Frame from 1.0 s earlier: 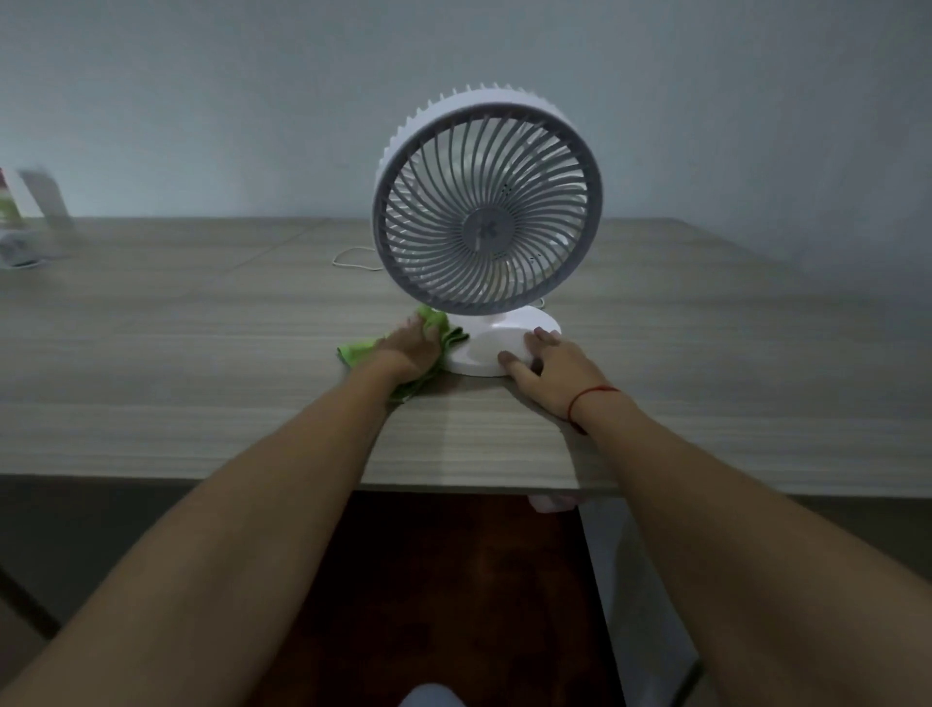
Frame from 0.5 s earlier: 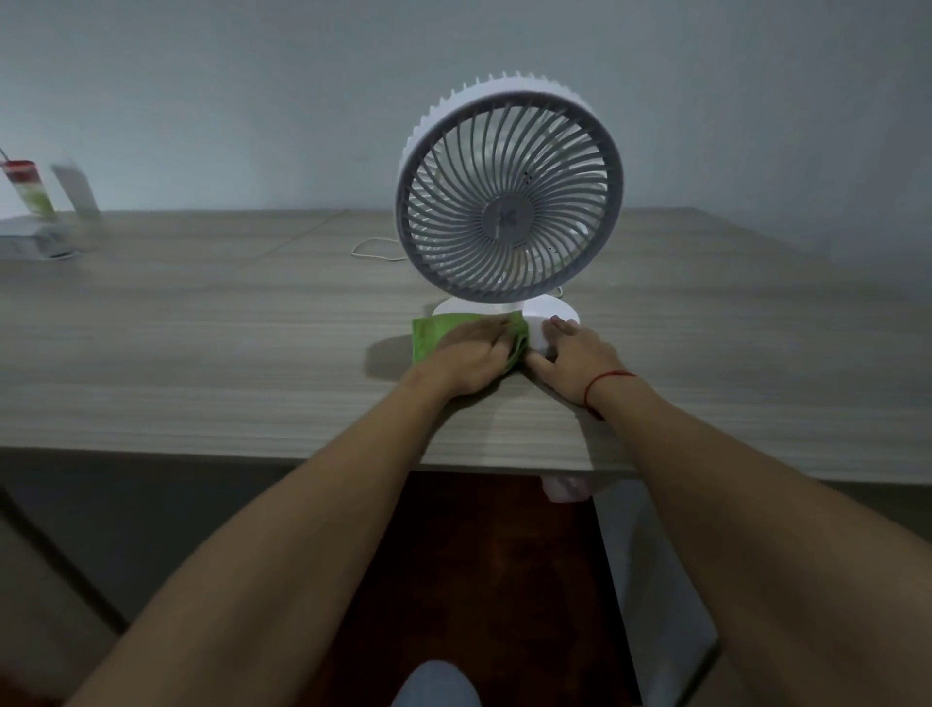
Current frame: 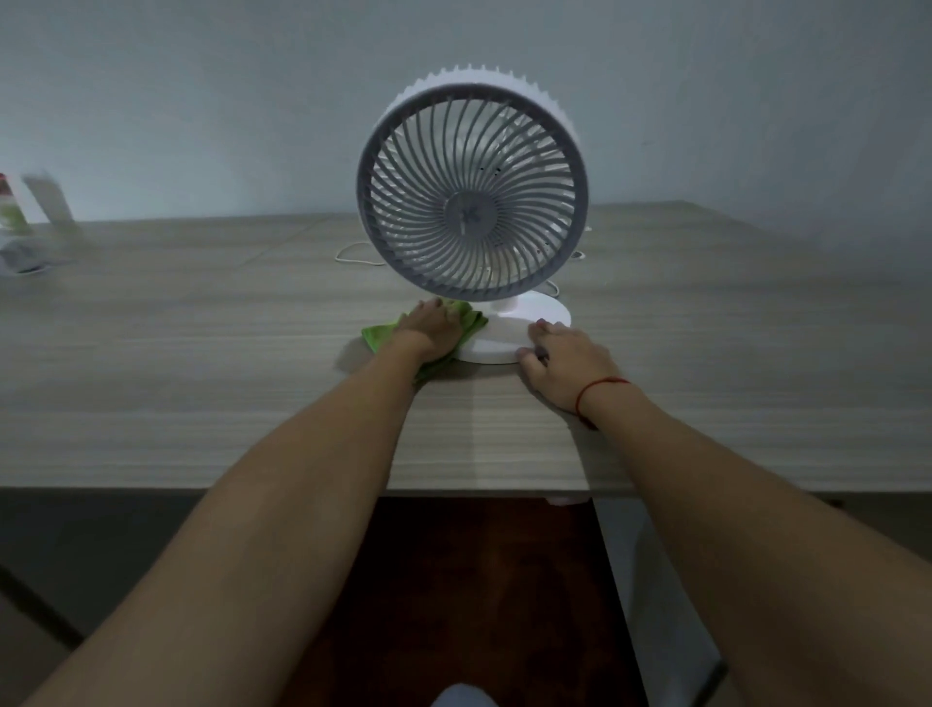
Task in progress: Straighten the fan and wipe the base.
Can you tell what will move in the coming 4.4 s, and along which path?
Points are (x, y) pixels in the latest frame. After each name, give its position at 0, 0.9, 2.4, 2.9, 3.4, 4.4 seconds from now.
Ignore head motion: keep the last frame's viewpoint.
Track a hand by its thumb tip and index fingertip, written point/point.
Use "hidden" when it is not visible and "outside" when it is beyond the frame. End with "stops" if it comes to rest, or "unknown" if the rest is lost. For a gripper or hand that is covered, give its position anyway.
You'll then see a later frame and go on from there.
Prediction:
green cloth: (434, 334) (448, 335) (537, 323) (501, 354) (504, 349) (504, 373)
white desk fan: (473, 219) (475, 220) (483, 221) (487, 219) (505, 219) (502, 219)
left hand: (452, 307)/(448, 306) (470, 307)/(463, 315) (446, 322)/(445, 322) (450, 320)/(447, 323) (454, 319)/(451, 316) (478, 359)/(461, 355)
right hand: (522, 348)/(533, 341) (537, 334)/(534, 337) (550, 303)/(552, 310) (492, 342)/(495, 326) (499, 329)/(498, 333) (526, 354)/(562, 344)

